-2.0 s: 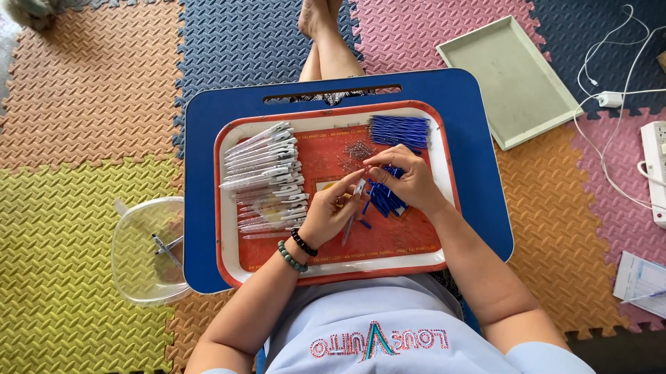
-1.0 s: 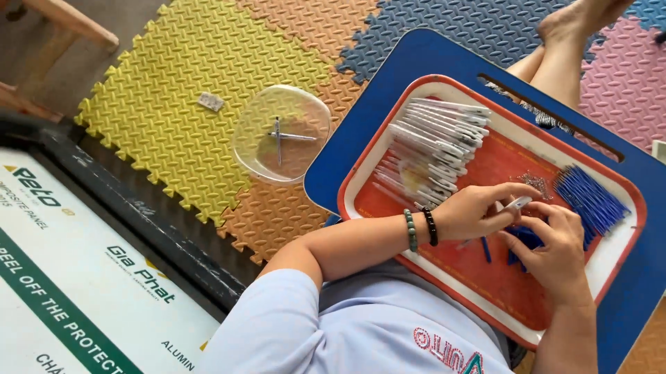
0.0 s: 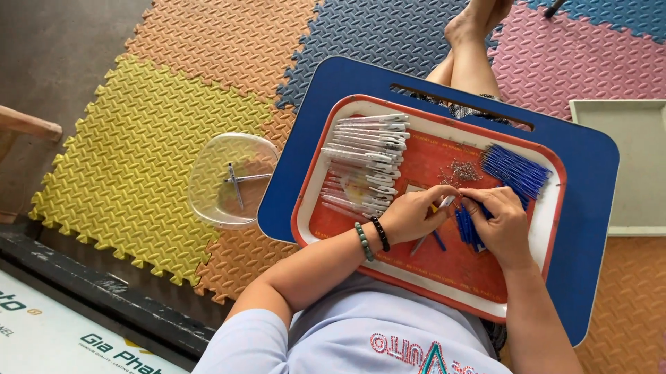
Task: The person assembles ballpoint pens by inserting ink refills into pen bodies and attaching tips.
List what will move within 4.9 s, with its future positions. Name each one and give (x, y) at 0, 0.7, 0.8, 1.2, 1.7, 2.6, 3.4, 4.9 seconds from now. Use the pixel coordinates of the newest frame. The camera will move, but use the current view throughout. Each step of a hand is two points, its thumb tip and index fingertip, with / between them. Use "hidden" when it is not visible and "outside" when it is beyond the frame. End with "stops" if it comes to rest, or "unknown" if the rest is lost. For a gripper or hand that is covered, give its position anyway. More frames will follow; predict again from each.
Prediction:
clear pen body with white clip: (431, 224) (434, 230) (432, 232) (428, 235) (426, 240) (437, 239) (437, 229) (455, 212)
short blue pen plunger: hidden hidden hidden hidden (466, 209) (469, 205) (473, 192) hidden
left hand: (443, 214)/(455, 192) (445, 213)/(452, 197) (445, 214)/(453, 198) (447, 214)/(450, 204) (449, 220)/(450, 210) (444, 227)/(461, 206) (446, 219)/(451, 206) (448, 219)/(455, 207)
right hand: (460, 199)/(460, 191) (459, 202)/(459, 194) (457, 202)/(458, 195) (452, 201)/(459, 197) (458, 202)/(467, 200) (479, 192)/(491, 195) (467, 199)/(480, 179) (492, 187)/(484, 190)

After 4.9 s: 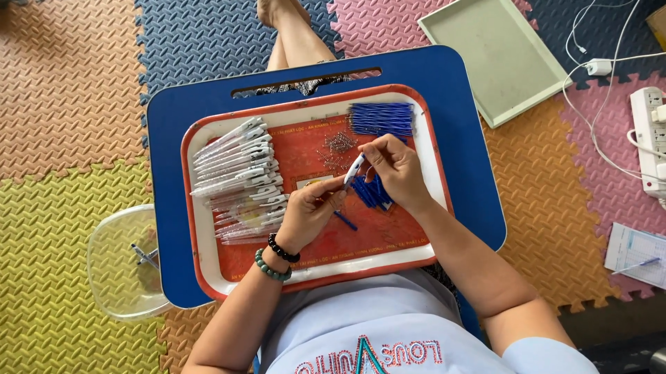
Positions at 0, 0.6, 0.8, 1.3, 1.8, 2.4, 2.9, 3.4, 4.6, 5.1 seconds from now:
clear pen body with white clip: (347, 184) (344, 189) (344, 190) (347, 189) (345, 185) (325, 174) (328, 174) (329, 178) stops
left hand: (343, 193)/(345, 178) (342, 198)/(343, 182) (344, 198)/(345, 183) (347, 201)/(349, 185) (344, 193)/(348, 175) (323, 186)/(326, 163) (325, 187)/(328, 165) (327, 189)/(330, 169) stops
right hand: (365, 146)/(362, 151) (364, 151)/(363, 163) (363, 151)/(365, 165) (361, 150)/(373, 176) (360, 148)/(370, 175) (343, 177)/(349, 173) (351, 161)/(346, 155) (348, 167)/(344, 160) (346, 171)/(346, 166) (346, 171)/(346, 167)

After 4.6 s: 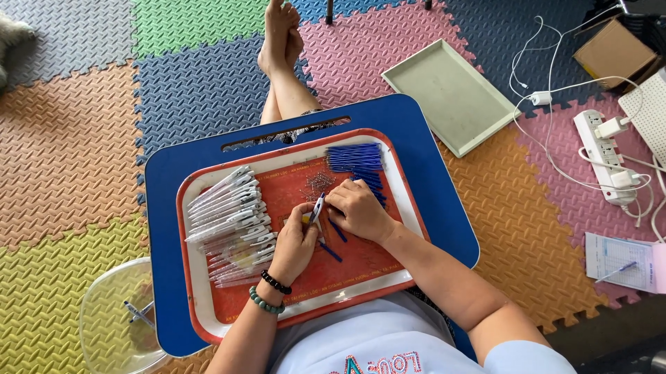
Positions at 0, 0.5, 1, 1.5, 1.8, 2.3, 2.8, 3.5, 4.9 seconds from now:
clear pen body with white clip: (314, 216) (315, 217) (315, 217) (91, 245) (134, 321) stops
clear pen body with white clip: hidden hidden hidden hidden hidden hidden (251, 271) (327, 222) (323, 225)
left hand: (314, 227)/(316, 208) (314, 227)/(316, 207) (314, 228)/(316, 207) (110, 258)/(92, 238) (104, 299)/(83, 286) (244, 284)/(245, 272) (238, 268)/(232, 253) (329, 226)/(319, 197) (327, 222)/(326, 215)
right hand: (328, 208)/(327, 204) (328, 209)/(327, 206) (328, 209)/(328, 206) (327, 205)/(321, 199) (328, 205)/(321, 199) (328, 205)/(322, 198) (328, 205)/(322, 200) (341, 178)/(343, 169) (363, 160)/(366, 161)

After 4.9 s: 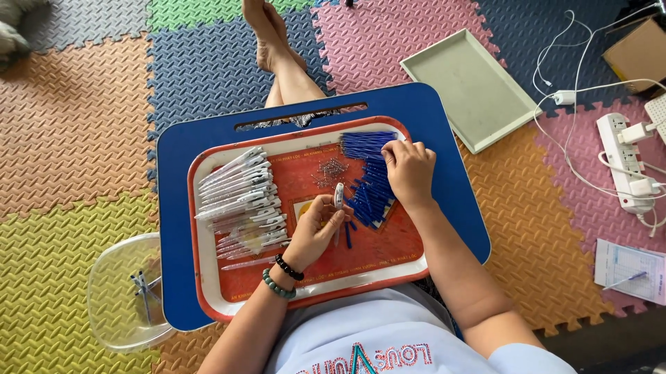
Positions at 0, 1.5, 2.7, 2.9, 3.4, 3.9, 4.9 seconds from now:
clear pen body with white clip: (337, 213) (330, 216) (326, 213) (322, 214) (325, 215) (320, 214) (331, 219)
thin blue ink refill: hidden (358, 188) (353, 139) (361, 150) (338, 167) hidden hidden
left hand: (341, 210)/(341, 204) (331, 211)/(329, 193) (326, 204)/(326, 184) (323, 202)/(325, 185) (329, 204)/(331, 187) (317, 201)/(320, 183) (329, 207)/(327, 183)
right hand: (382, 150)/(385, 152) (369, 155)/(363, 160) (362, 125)/(357, 126) (370, 135)/(365, 137) (336, 155)/(330, 149) (348, 156)/(348, 155) (338, 172)/(339, 166)

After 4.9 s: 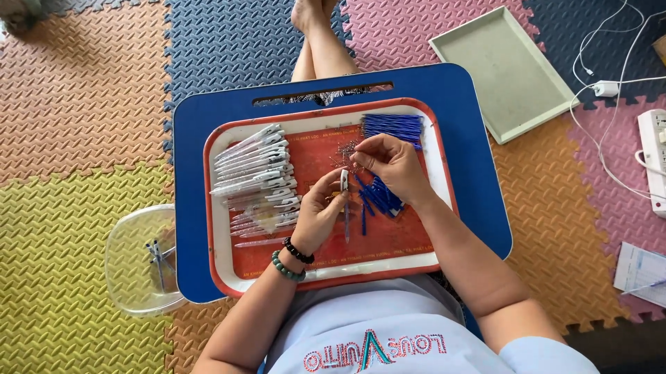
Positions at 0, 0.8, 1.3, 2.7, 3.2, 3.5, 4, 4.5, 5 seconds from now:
short blue pen plunger: hidden hidden (350, 141) (356, 161) stops
left hand: (344, 192)/(343, 167) (334, 188)/(329, 159) (336, 191)/(332, 162) (350, 201)/(352, 171) stops
right hand: (356, 156)/(357, 150) (382, 185)/(390, 179) (351, 146)/(352, 136) (353, 156)/(352, 145) stops

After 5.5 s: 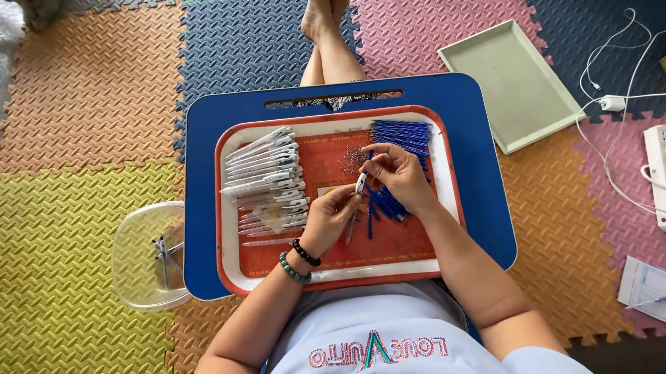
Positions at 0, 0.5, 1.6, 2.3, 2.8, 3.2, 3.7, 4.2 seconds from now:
clear pen body with white clip: (355, 206) (355, 202) (357, 192) (356, 194) (358, 198) (352, 189) (162, 241) (157, 273)
left hand: (359, 199)/(362, 187) (359, 197)/(362, 181) (355, 196)/(358, 186) (353, 196)/(357, 187) (356, 199)/(361, 191) (350, 194)/(354, 183) (157, 232)/(148, 221) (283, 241)/(282, 235)
right hand: (365, 162)/(364, 149) (370, 157)/(370, 151) (372, 155)/(368, 153) (370, 159)/(362, 163) (373, 163)/(365, 167) (380, 151)/(367, 145) (369, 177)/(375, 177) (346, 221)/(339, 216)

